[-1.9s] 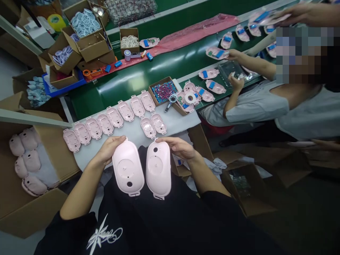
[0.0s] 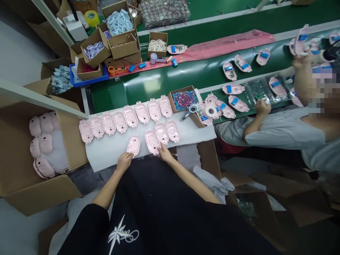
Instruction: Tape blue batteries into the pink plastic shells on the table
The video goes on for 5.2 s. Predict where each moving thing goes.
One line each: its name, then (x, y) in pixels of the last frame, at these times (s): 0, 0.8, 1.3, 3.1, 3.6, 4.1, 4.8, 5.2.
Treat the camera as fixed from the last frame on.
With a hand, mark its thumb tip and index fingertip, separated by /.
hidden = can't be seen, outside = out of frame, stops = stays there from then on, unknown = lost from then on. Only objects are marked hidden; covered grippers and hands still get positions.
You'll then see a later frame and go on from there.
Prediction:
pink plastic shell: (152, 142) (149, 137) (149, 135) stops
pink plastic shell: (133, 146) (136, 148) (141, 141) (139, 138) stops
pink plastic shell: (45, 168) (45, 168) (45, 168) hidden hidden (167, 155) (183, 174) (183, 180)
pink plastic shell: (39, 170) (39, 170) (39, 170) hidden hidden (134, 159) (146, 180) (146, 192)
left hand: (132, 156)/(135, 157) (137, 147)/(132, 139) (143, 141)/(141, 132) unknown
right hand: (156, 147)/(157, 142) (155, 145)/(156, 140) (154, 142)/(154, 142) (96, 162)/(100, 167) (109, 154)/(111, 152) (174, 154)/(167, 146) (184, 172)/(185, 174) (187, 181)/(186, 182)

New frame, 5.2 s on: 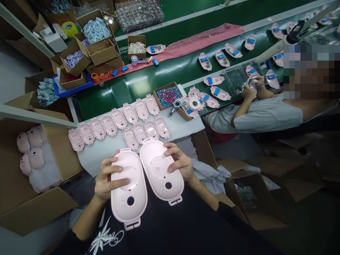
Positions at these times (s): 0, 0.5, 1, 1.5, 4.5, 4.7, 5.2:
pink plastic shell: (161, 171) (149, 152) (128, 151) (113, 146) (120, 147) stops
pink plastic shell: (128, 188) (123, 162) (103, 164) (100, 155) (108, 151) stops
pink plastic shell: (36, 157) (36, 157) (36, 157) (36, 157) hidden (6, 171) (118, 194)
pink plastic shell: (25, 164) (25, 164) (25, 164) (25, 164) outside outside (96, 184)
left hand: (128, 178)/(129, 183) (121, 159)/(121, 156) (104, 163)/(106, 162) (107, 156)/(107, 149) outside outside (82, 162)/(91, 152)
right hand: (166, 171)/(168, 173) (154, 150)/(153, 149) (133, 147)/(129, 148) (114, 154)/(112, 154) unknown

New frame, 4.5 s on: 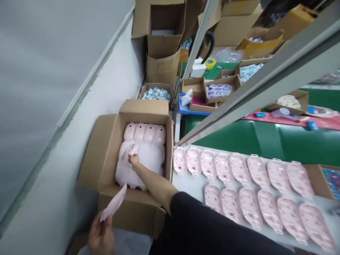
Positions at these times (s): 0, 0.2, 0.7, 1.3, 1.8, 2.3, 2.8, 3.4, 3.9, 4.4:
pink plastic shell: hidden (154, 167) hidden hidden outside outside (228, 214) (199, 192) (202, 194) (202, 194)
pink plastic shell: (114, 203) (118, 199) outside outside outside outside (188, 209) (181, 186) stops
left hand: (108, 215)/(103, 212) (114, 205)/(109, 198) outside/(314, 247) outside outside outside (202, 208)/(185, 191) (191, 187)/(178, 179) (248, 203)/(238, 185) outside

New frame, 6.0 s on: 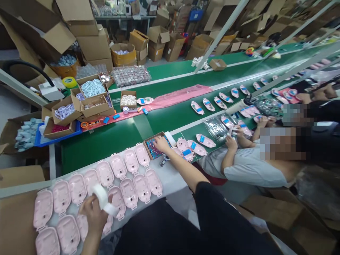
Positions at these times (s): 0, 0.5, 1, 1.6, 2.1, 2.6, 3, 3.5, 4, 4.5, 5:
white tape roll: (101, 197) (100, 207) (100, 219) outside (96, 236) (110, 228) (87, 227) (93, 222) (104, 211) (107, 201) (105, 203)
blue battery: hidden hidden (144, 182) outside (110, 241) (139, 196) (153, 175) stops
right hand: (154, 144)/(153, 143) (150, 135)/(152, 139) (150, 178)/(145, 178) outside (104, 248)/(110, 230) unknown

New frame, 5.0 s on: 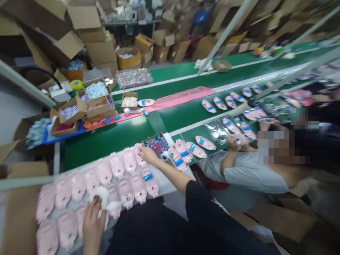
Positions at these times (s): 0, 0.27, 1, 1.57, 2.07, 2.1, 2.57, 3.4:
white tape roll: (99, 198) (96, 203) (88, 219) (91, 233) (92, 222) (93, 223) (104, 208) (90, 219)
blue battery: hidden hidden (152, 163) (101, 238) (100, 228) (100, 228) (119, 198) (132, 186)
right hand: (138, 162)/(136, 163) (147, 142)/(146, 143) (152, 160)/(150, 161) (104, 213)/(105, 207) (102, 223)/(108, 200) (102, 224)/(108, 201) (124, 191)/(127, 182) (136, 186)/(131, 184)

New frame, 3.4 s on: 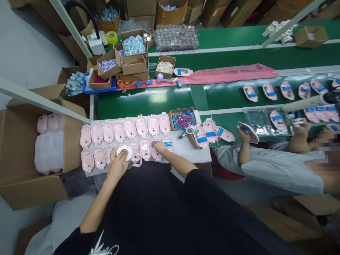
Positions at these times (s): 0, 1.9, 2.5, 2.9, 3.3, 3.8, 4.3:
white tape roll: (124, 153) (120, 136) (130, 145) (133, 149) (131, 149) (113, 154) (114, 154)
blue battery: hidden hidden (172, 125) (145, 147) (144, 143) (149, 144) (148, 148)
left hand: (129, 160)/(128, 155) (121, 144)/(124, 139) (123, 153)/(132, 147) (125, 156)/(136, 150) (129, 157)/(136, 152) (116, 161)/(116, 156) (118, 161)/(117, 156)
right hand: (157, 147)/(152, 144) (172, 116)/(172, 115) (178, 124)/(174, 117) (145, 145)/(141, 138) (147, 138)/(147, 134) (148, 147)/(147, 141) (148, 153)/(146, 149)

